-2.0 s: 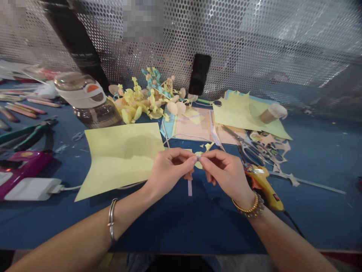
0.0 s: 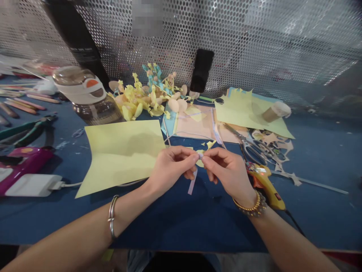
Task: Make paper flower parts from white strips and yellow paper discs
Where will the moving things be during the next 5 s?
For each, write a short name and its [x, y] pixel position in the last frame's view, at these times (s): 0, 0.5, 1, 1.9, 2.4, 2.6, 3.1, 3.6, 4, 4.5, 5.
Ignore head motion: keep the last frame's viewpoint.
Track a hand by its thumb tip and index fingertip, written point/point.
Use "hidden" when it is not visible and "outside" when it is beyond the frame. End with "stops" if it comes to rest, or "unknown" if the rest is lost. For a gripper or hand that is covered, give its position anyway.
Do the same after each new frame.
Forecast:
white paper strip: [195, 173] [195, 173] [192, 181] [195, 167] [195, 167] [195, 166] [196, 169] [199, 170] [236, 180] [181, 123] [186, 128]
right hand: [201, 157]/[202, 162] [203, 156]/[204, 163] [202, 157]/[203, 162] [204, 158]/[204, 164] [203, 159]/[204, 164] [203, 159]/[204, 165] [202, 158]/[203, 165] [196, 165]/[200, 162] [198, 161]/[201, 164] stops

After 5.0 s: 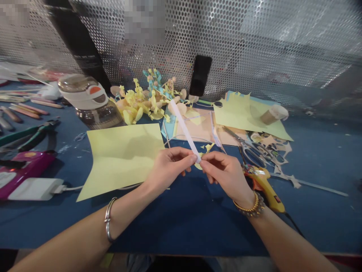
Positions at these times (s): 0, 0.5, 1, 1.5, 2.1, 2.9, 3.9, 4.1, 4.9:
white paper strip: [186, 131] [188, 138] [183, 131] [187, 137] [199, 159] [200, 158] [203, 170] stops

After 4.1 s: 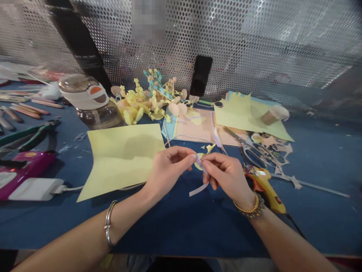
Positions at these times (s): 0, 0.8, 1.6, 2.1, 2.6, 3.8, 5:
white paper strip: [204, 171] [205, 172] [198, 154] [181, 141] [182, 140] [200, 154] [201, 158]
left hand: [196, 156]/[196, 157] [196, 155]/[196, 157] [199, 161]/[199, 160] [199, 157]/[197, 161] [199, 156]/[197, 162] [199, 161]/[201, 154] [199, 155]/[203, 153]

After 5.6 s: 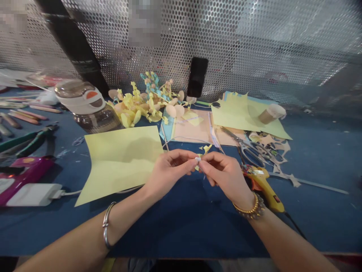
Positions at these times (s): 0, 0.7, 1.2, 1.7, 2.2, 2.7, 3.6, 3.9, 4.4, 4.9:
white paper strip: [198, 160] [199, 165] [208, 177] [193, 153] [187, 145] [185, 148] [197, 158] [198, 163] [197, 160] [199, 166]
right hand: [198, 162]/[201, 169] [200, 160]/[196, 167] [196, 164]/[196, 162] [197, 163]/[197, 165] [197, 163]/[199, 167] [198, 163]/[199, 167] [199, 162]/[201, 166] [199, 163]/[199, 166] [196, 163]/[198, 169] [200, 157]/[197, 161]

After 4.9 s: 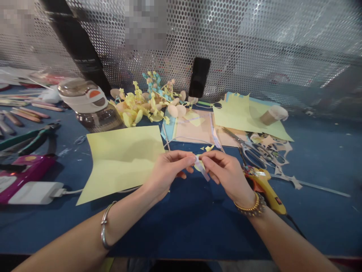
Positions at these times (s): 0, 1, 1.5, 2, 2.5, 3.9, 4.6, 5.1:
white paper strip: [201, 167] [197, 159] [190, 152] [192, 151] [197, 155] [203, 168] [203, 166] [197, 156]
right hand: [202, 158]/[199, 162] [198, 165]/[196, 165] [199, 165]/[200, 167] [200, 163]/[201, 166] [200, 163]/[203, 167] [201, 160]/[201, 169] [199, 163]/[198, 164] [198, 162]/[199, 165]

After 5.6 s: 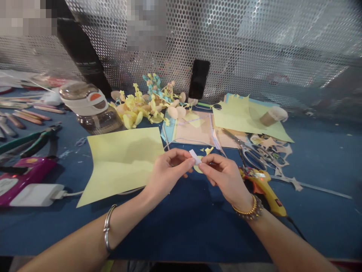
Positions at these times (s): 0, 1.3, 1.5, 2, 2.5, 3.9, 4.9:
left hand: [196, 159]/[192, 162] [194, 156]/[194, 163] [194, 157]/[194, 162] [195, 158]/[194, 160] [197, 159]/[196, 162] [198, 160]/[194, 160] [200, 165]/[201, 158]

